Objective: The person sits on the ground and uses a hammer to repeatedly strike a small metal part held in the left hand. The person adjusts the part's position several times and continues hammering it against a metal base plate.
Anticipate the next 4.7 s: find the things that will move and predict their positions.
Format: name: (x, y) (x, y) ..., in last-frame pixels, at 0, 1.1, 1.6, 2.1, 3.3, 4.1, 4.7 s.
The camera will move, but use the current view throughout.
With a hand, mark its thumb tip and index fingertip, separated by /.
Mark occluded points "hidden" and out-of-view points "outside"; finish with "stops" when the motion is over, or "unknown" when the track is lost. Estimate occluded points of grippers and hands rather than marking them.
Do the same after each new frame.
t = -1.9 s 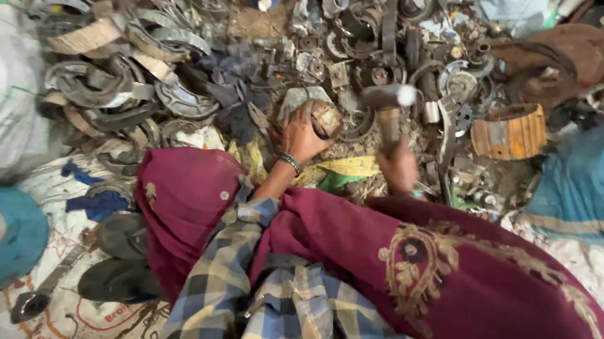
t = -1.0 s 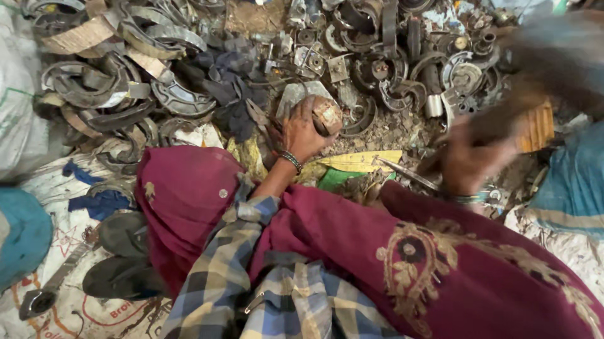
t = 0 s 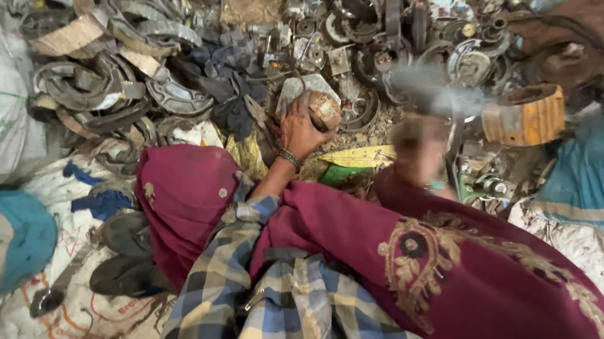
hammer with wooden handle: (429, 113) (394, 124) (369, 160) (367, 161) (364, 162) (359, 165) (352, 164)
small rusty motor stator with copper windings: (323, 109) (323, 109) (319, 114) (327, 108) (313, 115) (304, 114) (296, 114)
left hand: (335, 130)/(308, 88) (338, 131)/(309, 87) (325, 137)/(307, 90) (328, 129)/(316, 85) (313, 141)/(290, 100) (316, 136)/(319, 105) (306, 132)/(311, 113)
right hand: (404, 128)/(424, 111) (387, 163)/(403, 147) (367, 192)/(372, 178) (362, 189)/(369, 174) (359, 191)/(369, 174) (355, 194)/(364, 179) (348, 194)/(359, 176)

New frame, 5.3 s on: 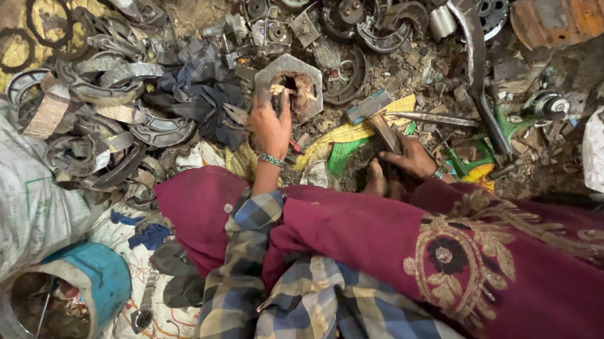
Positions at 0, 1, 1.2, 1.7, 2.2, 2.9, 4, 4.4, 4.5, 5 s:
small rusty motor stator with copper windings: (292, 92) (292, 93) (301, 96) (333, 106) (332, 101) (329, 114) (339, 107) (339, 110) (339, 111) (341, 119)
left hand: (285, 91)/(269, 95) (266, 92)/(262, 89) (281, 102)/(281, 98) (336, 126)/(327, 117) (349, 121)/(336, 129) (320, 113)/(312, 109) (350, 131)/(328, 85) (337, 125)/(328, 85) (339, 127)/(329, 87) (343, 148)/(336, 107)
right hand: (382, 155)/(388, 136) (387, 158)/(393, 143) (387, 157)/(393, 144) (349, 133)/(348, 84) (346, 116)/(343, 78) (341, 128)/(354, 84) (354, 127)/(364, 122) (349, 136)/(351, 144) (349, 138)/(349, 142) (360, 127)/(366, 107)

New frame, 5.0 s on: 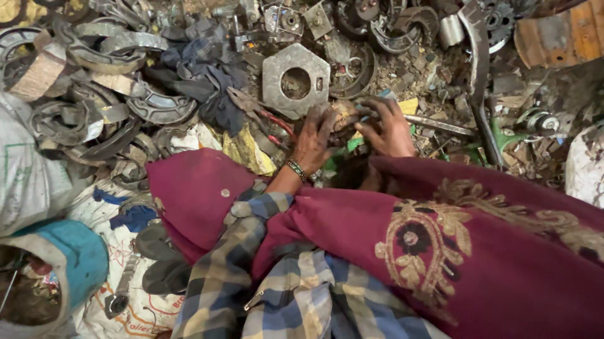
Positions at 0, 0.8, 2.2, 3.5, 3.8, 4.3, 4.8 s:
small rusty motor stator with copper windings: (340, 118) (344, 134) (346, 135) (292, 90) (296, 90) (314, 104) (334, 102)
left hand: (338, 147)/(336, 105) (343, 143)/(338, 117) (346, 161)/(343, 109) (304, 108)/(270, 76) (302, 113)/(280, 70) (325, 134)/(305, 77) (345, 135)/(322, 68)
right hand: (358, 127)/(365, 108) (355, 149)/(362, 121) (384, 129)/(389, 123) (439, 145)/(458, 125) (448, 138)/(461, 124) (509, 3)/(514, 1) (443, 93)/(438, 96)

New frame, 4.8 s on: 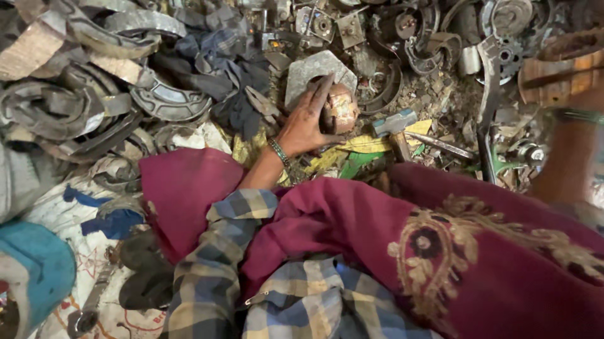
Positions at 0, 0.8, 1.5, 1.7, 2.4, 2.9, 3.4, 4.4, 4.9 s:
small rusty motor stator with copper windings: (337, 109) (338, 86) (337, 83) (335, 83) (328, 81) (327, 80) (328, 81) (317, 80) (308, 86)
long screwdriver with dark handle: (564, 77) (403, 139) (399, 131) (399, 131) (387, 123) (375, 134) (387, 124) (363, 125) (382, 140)
left hand: (343, 142)/(330, 73) (354, 106)/(317, 56) (357, 106)/(320, 52) (354, 103)/(321, 52) (348, 98)/(320, 51) (342, 96)/(315, 49) (343, 99)/(320, 48) (333, 98)/(306, 51) (321, 109)/(299, 58)
right hand: (445, 114)/(438, 116) (430, 172)/(424, 140) (421, 162)/(416, 138) (419, 161)/(414, 137) (402, 175)/(401, 135) (389, 159)/(382, 140) (399, 164)/(400, 133) (388, 155)/(375, 136) (409, 178)/(403, 147)

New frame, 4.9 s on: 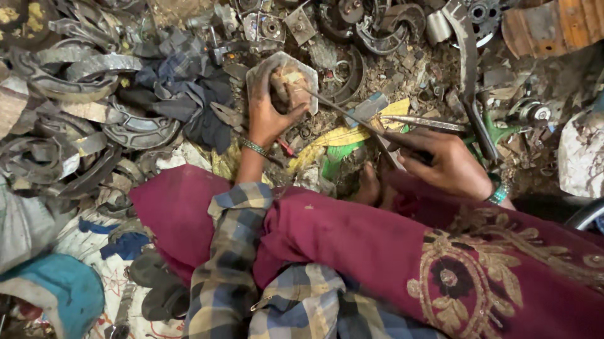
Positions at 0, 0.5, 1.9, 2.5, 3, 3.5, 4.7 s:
small rusty motor stator with copper windings: (290, 87) (295, 89) (292, 87) (294, 92) (301, 101) (298, 99) (291, 94)
long screwdriver with dark handle: (368, 127) (372, 122) (357, 112) (353, 128) (355, 90) (409, 146) (353, 125)
left hand: (308, 107)/(275, 61) (312, 106)/(280, 65) (313, 97)/(274, 64) (315, 102)/(273, 73) (320, 116)/(282, 82) (316, 116)/(279, 77) (305, 104)/(275, 73)
right hand: (403, 162)/(391, 131) (401, 148)/(392, 125) (383, 145)/(372, 115) (367, 163)/(362, 138) (344, 118)/(345, 92) (415, 167)/(410, 142) (378, 161)/(372, 130)

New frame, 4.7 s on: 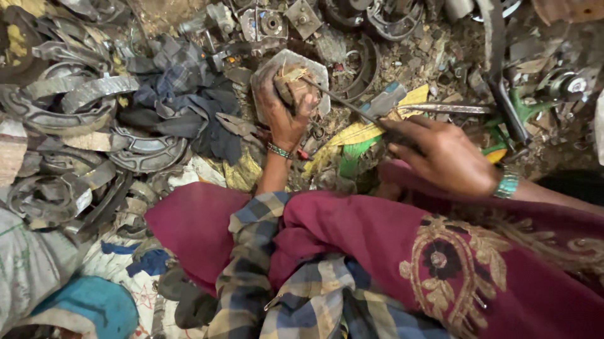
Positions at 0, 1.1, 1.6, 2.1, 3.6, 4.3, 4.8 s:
long screwdriver with dark handle: (366, 116) (361, 108) (353, 120) (349, 118) (357, 106) (359, 115) (356, 127)
left hand: (310, 95)/(275, 65) (315, 94)/(273, 58) (306, 94)/(271, 69) (298, 85)/(263, 59) (302, 74)/(270, 48) (305, 88)/(273, 62) (304, 96)/(274, 69)
right hand: (395, 152)/(387, 119) (383, 142)/(374, 111) (373, 154)/(367, 124) (361, 143)/(356, 114) (375, 146)/(369, 101) (378, 148)/(373, 116) (370, 159)/(360, 138)

